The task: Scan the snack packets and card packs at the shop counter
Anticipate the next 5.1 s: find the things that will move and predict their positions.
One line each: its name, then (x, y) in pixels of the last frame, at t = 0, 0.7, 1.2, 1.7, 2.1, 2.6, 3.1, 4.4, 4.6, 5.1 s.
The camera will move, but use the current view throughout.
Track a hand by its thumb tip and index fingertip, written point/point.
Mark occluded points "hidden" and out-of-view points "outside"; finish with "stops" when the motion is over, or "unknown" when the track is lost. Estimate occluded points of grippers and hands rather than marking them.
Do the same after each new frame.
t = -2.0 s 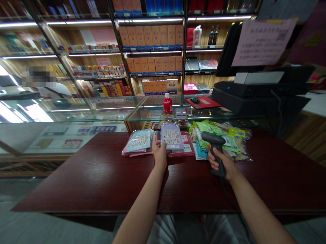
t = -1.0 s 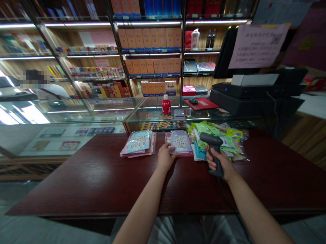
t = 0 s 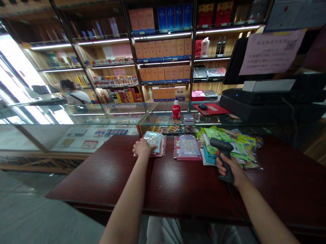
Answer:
black barcode scanner: (224, 156) (222, 155) (216, 160) (217, 159) (224, 154) (224, 154) (225, 154) (223, 155) (222, 156) (219, 156)
light blue card pack: (151, 141) (182, 133) (178, 135) (177, 134) (184, 142) (186, 144) stops
light pink card pack: hidden (149, 144) (149, 144) (149, 144) (149, 144) (149, 144) (149, 144) (151, 137) (162, 127) (178, 135)
left hand: (155, 146)/(144, 142) (175, 143)/(174, 142) (174, 145)/(173, 143) (174, 144)/(173, 143) (180, 147)/(176, 147) (187, 154)/(181, 146) (189, 156)/(185, 149) (147, 141)/(143, 139) (158, 137)/(158, 135) (174, 144)/(174, 143)
right hand: (220, 155)/(217, 155) (218, 155)/(215, 155) (212, 163)/(211, 162) (213, 161)/(211, 161) (220, 154)/(217, 155) (220, 154)/(217, 154) (220, 154)/(217, 154) (219, 155)/(215, 155) (218, 155)/(215, 155) (214, 158)/(212, 156)

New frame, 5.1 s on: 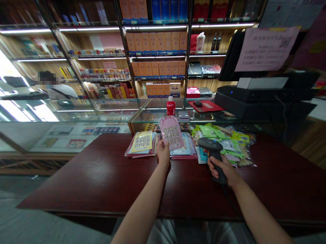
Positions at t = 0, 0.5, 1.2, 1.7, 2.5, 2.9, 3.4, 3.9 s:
light pink card pack: (172, 133) (174, 137) (178, 143) (180, 145) stops
yellow card pack: (142, 142) (142, 142) (142, 142) (142, 142) (142, 142) (142, 141) (141, 140) (167, 128)
right hand: (209, 158)/(207, 155) (207, 161)/(206, 161) (216, 154)/(212, 153) (216, 154)/(212, 153) (215, 154)/(211, 154) stops

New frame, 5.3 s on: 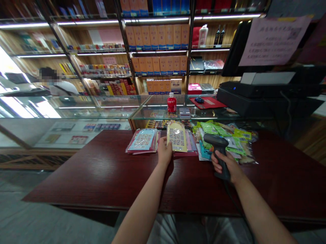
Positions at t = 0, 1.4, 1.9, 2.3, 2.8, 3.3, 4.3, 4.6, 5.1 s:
black barcode scanner: (219, 151) (221, 150) (221, 152) (221, 151) (220, 150) (211, 155) (216, 152) stops
yellow card pack: (177, 137) (182, 141) (182, 141) (182, 141) (182, 141) (182, 141) hidden hidden hidden
light blue card pack: (143, 140) (143, 140) (144, 138) (155, 134) (172, 126) (173, 129) (177, 138) (179, 139) (179, 140)
left hand: (171, 141)/(169, 138) (166, 140)/(164, 136) (149, 145)/(135, 140) unknown
right hand: (215, 152)/(212, 151) (217, 150)/(214, 150) (217, 151)/(213, 150) (217, 150)/(213, 150) (215, 151)/(211, 150) (208, 158)/(206, 157) (212, 153)/(210, 154) stops

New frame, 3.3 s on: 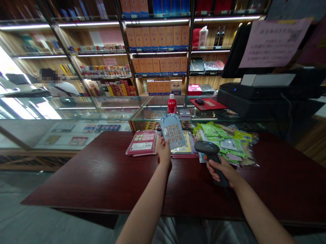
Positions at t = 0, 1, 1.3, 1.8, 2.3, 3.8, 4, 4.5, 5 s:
black barcode scanner: (212, 157) (217, 155) stops
light blue card pack: (173, 131) (177, 140) (180, 142) (180, 142) (182, 145) stops
dark pink card pack with barcode label: (142, 142) (142, 142) (142, 142) (142, 142) (142, 142) (166, 125) (171, 128) stops
left hand: (169, 139)/(167, 139) (171, 142)/(168, 142) (177, 146)/(173, 140) (185, 151)/(178, 142) (152, 143)/(141, 140) (167, 137)/(163, 133) (169, 139)/(167, 135) (171, 140)/(168, 135) (170, 140)/(165, 135)
right hand: (209, 161)/(206, 160) (213, 156)/(211, 156) (214, 156)/(211, 156) (214, 155)/(211, 154) (215, 155)/(210, 154) (214, 154)/(213, 155) (212, 156)/(210, 155) (211, 159)/(208, 157) (213, 156)/(211, 156)

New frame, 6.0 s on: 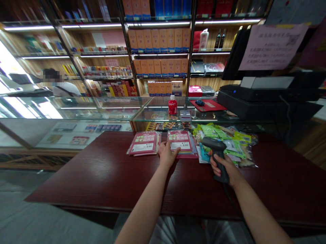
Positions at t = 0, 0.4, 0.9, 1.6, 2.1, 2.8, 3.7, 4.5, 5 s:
dark pink card pack with barcode label: (144, 142) (144, 142) (144, 142) (155, 133) (167, 124) (169, 127) (177, 141) (180, 141) (181, 143)
left hand: (178, 148)/(172, 142) (159, 142)/(153, 139) (147, 147)/(133, 144) unknown

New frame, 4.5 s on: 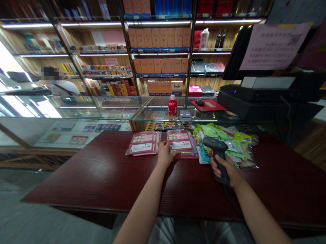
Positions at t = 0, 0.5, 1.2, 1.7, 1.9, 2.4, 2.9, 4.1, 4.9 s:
dark pink card pack with barcode label: (142, 143) (142, 143) (140, 142) (159, 127) (173, 125) (173, 128) (172, 128) (180, 141) (180, 142)
left hand: (179, 152)/(174, 145) (158, 141)/(151, 139) (138, 146)/(129, 146) (156, 133)/(151, 133) (168, 137)/(163, 134) (170, 140)/(165, 138) (169, 139)/(164, 137) (172, 145)/(169, 143) (148, 149)/(133, 145)

